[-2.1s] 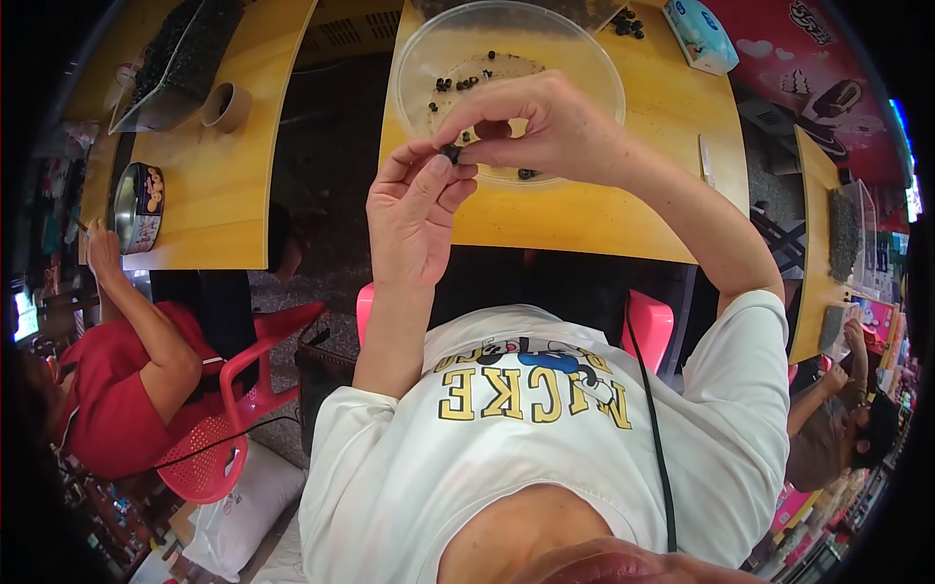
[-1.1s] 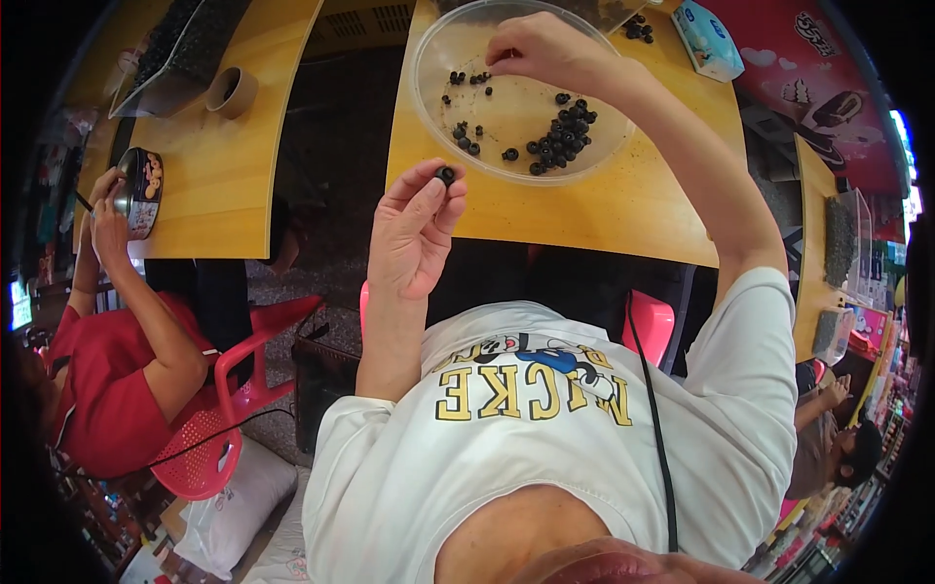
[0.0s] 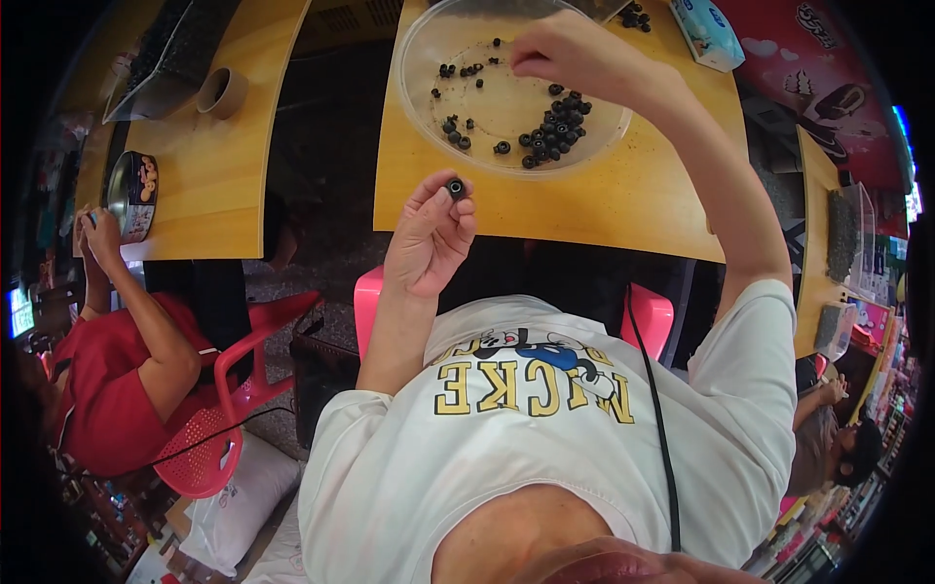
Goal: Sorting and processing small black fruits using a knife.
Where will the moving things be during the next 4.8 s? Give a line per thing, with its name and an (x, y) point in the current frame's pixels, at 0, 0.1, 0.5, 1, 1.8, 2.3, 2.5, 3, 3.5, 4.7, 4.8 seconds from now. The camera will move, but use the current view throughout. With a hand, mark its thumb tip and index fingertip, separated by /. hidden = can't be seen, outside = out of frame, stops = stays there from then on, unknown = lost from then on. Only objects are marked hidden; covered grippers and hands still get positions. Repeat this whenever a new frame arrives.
round black ring-shaped piece: (456, 188) (456, 189) (451, 192) (488, 213) (525, 238) (528, 237) (531, 238) (541, 249) (548, 265) (541, 245) (544, 245)
small black plug-shaped piece: (494, 61) (494, 61) (489, 77) (544, 192) (586, 242) (581, 226) (573, 256) (558, 270) (558, 276) (552, 253) (556, 254)
left hand: (440, 197)/(447, 171) (438, 196)/(446, 170) (433, 200)/(441, 175) (467, 223)/(476, 196) (504, 244)/(516, 222) (508, 242)/(517, 219) (511, 244)/(520, 222) (524, 254)/(533, 234) (532, 263)/(542, 243) (526, 247)/(532, 200) (523, 244)/(530, 197)
right hand: (522, 72)/(525, 63) (507, 65)/(512, 59) (495, 81)/(491, 74) (552, 195)/(534, 173) (593, 238)/(577, 221) (583, 229)/(570, 212) (578, 249)/(570, 235) (569, 268)/(570, 253) (567, 278)/(573, 263) (563, 257)/(563, 246) (570, 247)/(569, 235)

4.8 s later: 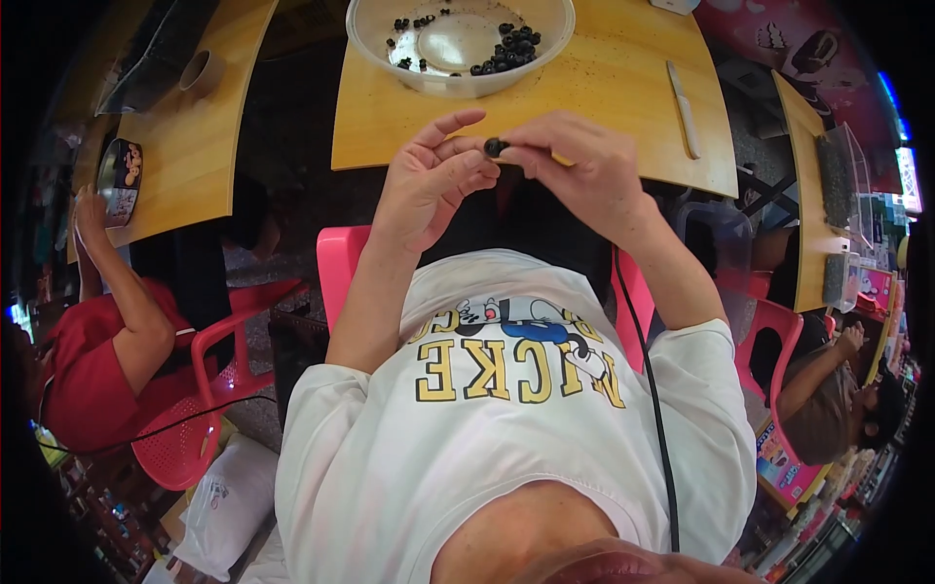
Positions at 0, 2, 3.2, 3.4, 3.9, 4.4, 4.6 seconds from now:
round black ring-shaped piece: hidden (409, 51) (394, 117) (381, 125) (392, 99) (413, 91) (410, 90)
left hand: (471, 152)/(478, 115) (384, 70)/(388, 59) (381, 127)/(381, 108) (371, 133)/(371, 115) (377, 110)/(382, 87) (396, 103)/(400, 82) (397, 108)/(401, 88)
right hand: (521, 148)/(516, 132) (428, 51)/(411, 45) (415, 69)/(413, 66) (409, 74)/(411, 69) outside (447, 66)/(438, 56) (437, 81)/(428, 66)

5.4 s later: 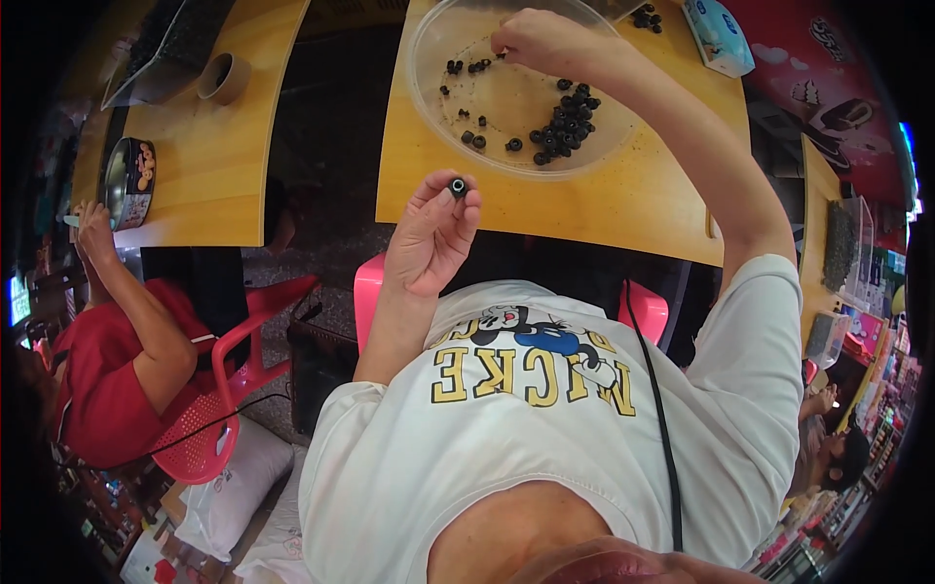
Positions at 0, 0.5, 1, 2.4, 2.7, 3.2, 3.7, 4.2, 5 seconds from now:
round black ring-shaped piece: (457, 187) (457, 188) (509, 215) (539, 244) (535, 239) (544, 252) (545, 253) (552, 271) (552, 263)
small black plug-shaped piece: (500, 55) (517, 122) (536, 217) (551, 247) (573, 246) (556, 259) hidden hidden (566, 271)
left hand: (442, 196)/(446, 172) (445, 200)/(445, 180) (494, 225)/(495, 205) (522, 249)/(527, 232) (520, 246)/(525, 227) (523, 249)/(529, 230) (528, 249)/(535, 232) (538, 270)/(547, 248) (537, 256)/(545, 236)
right hand: (514, 48)/(513, 43) (511, 48)/(517, 43) (550, 216)/(541, 209) (566, 253)/(559, 238) (584, 255)/(579, 238) (571, 265)/(570, 248) (571, 266)/(567, 256) (567, 288)/(557, 261) (580, 281)/(572, 260)

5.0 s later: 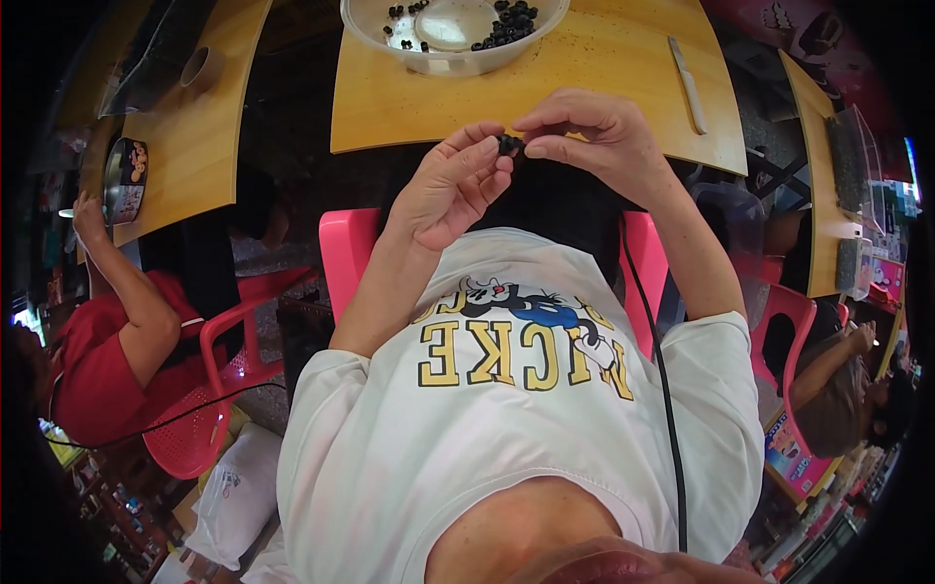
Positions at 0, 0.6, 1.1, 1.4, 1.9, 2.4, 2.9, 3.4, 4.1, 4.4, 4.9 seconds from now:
round black ring-shaped piece: (504, 145) (504, 139) (508, 144) (513, 150) (499, 138) (466, 121) (470, 126) (448, 119) (463, 129) (479, 136) (484, 141)
small black plug-shaped piece: (517, 145) (522, 138) hidden hidden hidden hidden hidden hidden (550, 181) (556, 165) (514, 152)
left hand: (487, 142)/(496, 127) (487, 141)/(490, 127) (492, 147)/(493, 130) (495, 151)/(497, 136) (482, 142)/(484, 131) (444, 127)/(450, 112) (450, 128)/(457, 114) (428, 122)/(433, 107) (441, 132)/(453, 116) (459, 140)/(471, 120) (461, 144)/(475, 123)
right hand: (536, 154)/(521, 129) (535, 142)/(529, 134) (532, 147)/(525, 139) (529, 155)/(517, 134) (541, 134)/(523, 127) (530, 198)/(525, 194) (498, 190)/(496, 191) (503, 199)/(505, 202) (563, 182)/(535, 173) (569, 176)/(549, 157) (534, 171)/(529, 148)

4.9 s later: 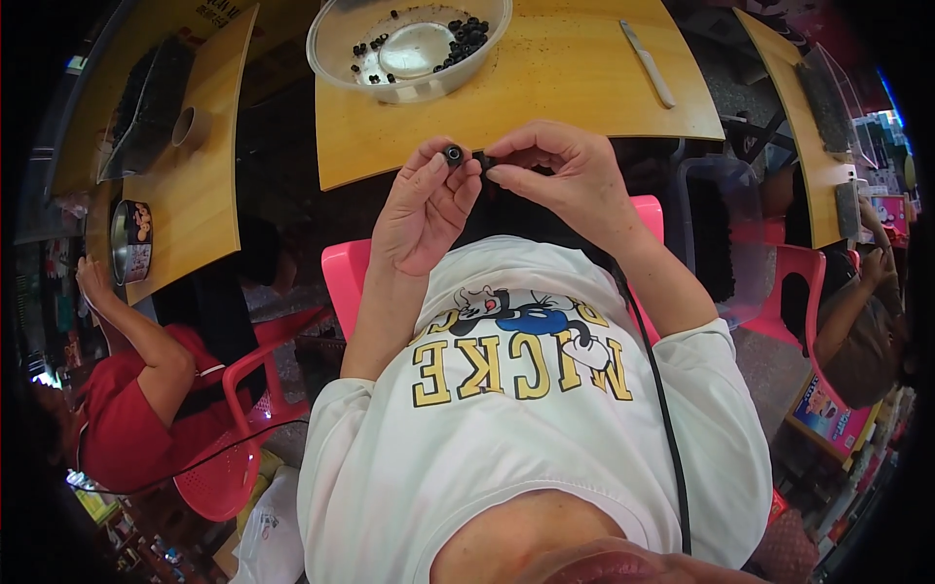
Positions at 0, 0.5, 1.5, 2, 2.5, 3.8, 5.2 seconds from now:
round black ring-shaped piece: (453, 155) (460, 156) (485, 156) (483, 161) (482, 162) (465, 151) hidden
left hand: (433, 162)/(442, 140) (439, 162)/(450, 143) (466, 160)/(476, 147) (463, 163)/(470, 148) (464, 164)/(470, 152) (453, 153)/(457, 135) (315, 168)/(321, 146)
right hand: (504, 173)/(496, 153) (506, 167)/(494, 153) (506, 160)/(499, 145) (507, 171)/(504, 152) (500, 170)/(499, 154) (485, 158)/(479, 145) (412, 89)/(420, 81)

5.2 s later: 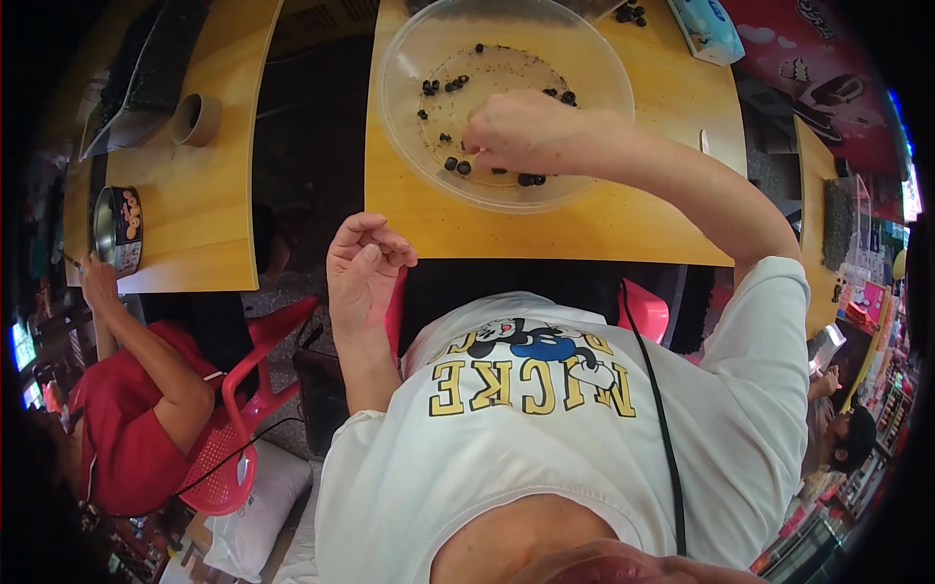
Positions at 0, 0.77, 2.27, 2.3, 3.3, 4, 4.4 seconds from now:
bunch of small black pieces: (444, 86) (444, 86) (434, 67) (437, 62) (635, 41) stops
left hand: (373, 251)/(379, 221) (364, 247)/(370, 222) (372, 247)/(375, 226) (372, 245)/(376, 224) (384, 299)/(391, 276) (406, 297)/(415, 294) (406, 290)/(415, 287)
right hand: (485, 161)/(493, 149) (479, 70)/(485, 64) (441, 84)/(432, 77) (440, 81)/(433, 74) (633, 28)/(635, 27) (477, 136)/(468, 126) (476, 150)/(470, 146)

